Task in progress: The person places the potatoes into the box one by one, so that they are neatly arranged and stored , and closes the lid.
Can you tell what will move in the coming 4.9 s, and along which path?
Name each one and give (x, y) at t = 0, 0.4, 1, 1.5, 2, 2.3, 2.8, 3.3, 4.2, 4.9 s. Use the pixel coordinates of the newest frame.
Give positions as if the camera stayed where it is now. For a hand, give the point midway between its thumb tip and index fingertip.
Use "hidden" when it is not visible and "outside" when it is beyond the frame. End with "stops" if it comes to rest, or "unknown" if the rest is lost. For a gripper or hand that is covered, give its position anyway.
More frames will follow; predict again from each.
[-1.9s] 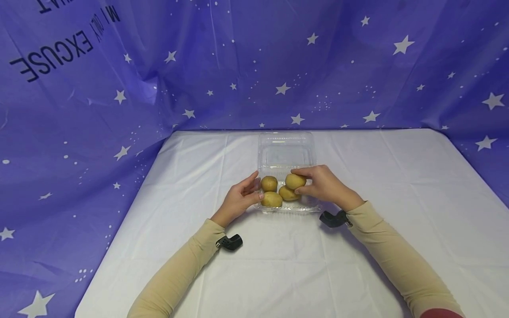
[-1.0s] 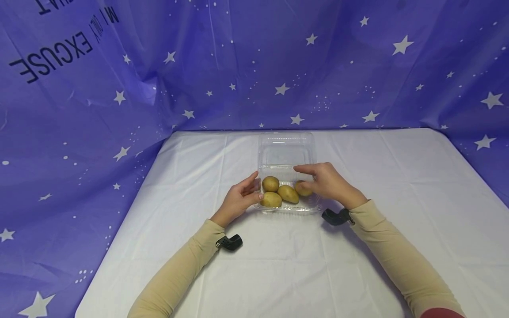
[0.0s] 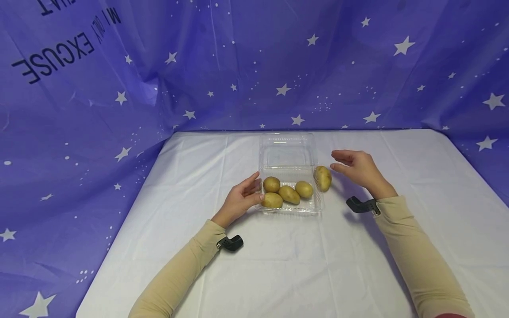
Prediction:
long yellow potato: (323, 178) (322, 178) (324, 177) (324, 176) (324, 177) (325, 177) (327, 176) (336, 168) (331, 167) (308, 185)
right hand: (332, 160) (324, 173) (323, 175) (328, 174) (324, 177) (324, 177) (326, 175) (336, 169) (330, 167) (307, 185)

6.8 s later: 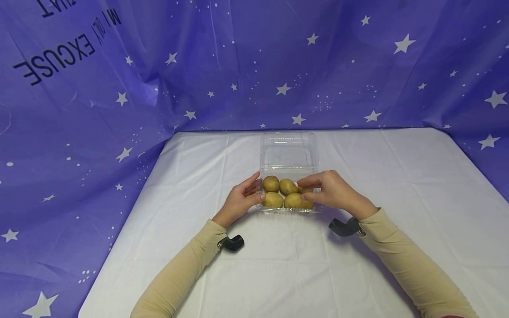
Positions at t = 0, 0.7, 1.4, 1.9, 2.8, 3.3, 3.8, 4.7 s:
clear plastic clamshell box: (289, 175) (289, 175) (289, 175) (289, 173) (290, 176) (291, 187) stops
left hand: (260, 185) (261, 186) (255, 168) (259, 162) (255, 156) (251, 164) (256, 189) (258, 201)
right hand: (300, 192) (321, 164) (321, 164) (318, 163) (327, 146) (328, 161) (329, 186) (325, 201)

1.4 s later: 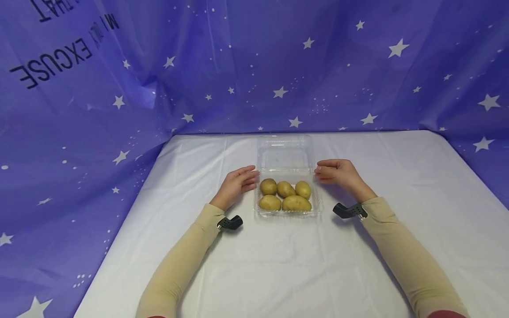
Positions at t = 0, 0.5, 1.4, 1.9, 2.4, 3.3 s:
clear plastic clamshell box: (285, 178) (286, 176) (287, 178) (288, 189) stops
left hand: (253, 170) (257, 164) (252, 158) (248, 166) (253, 191) (255, 203)
right hand: (318, 167) (315, 165) (324, 148) (324, 163) (326, 188) (322, 203)

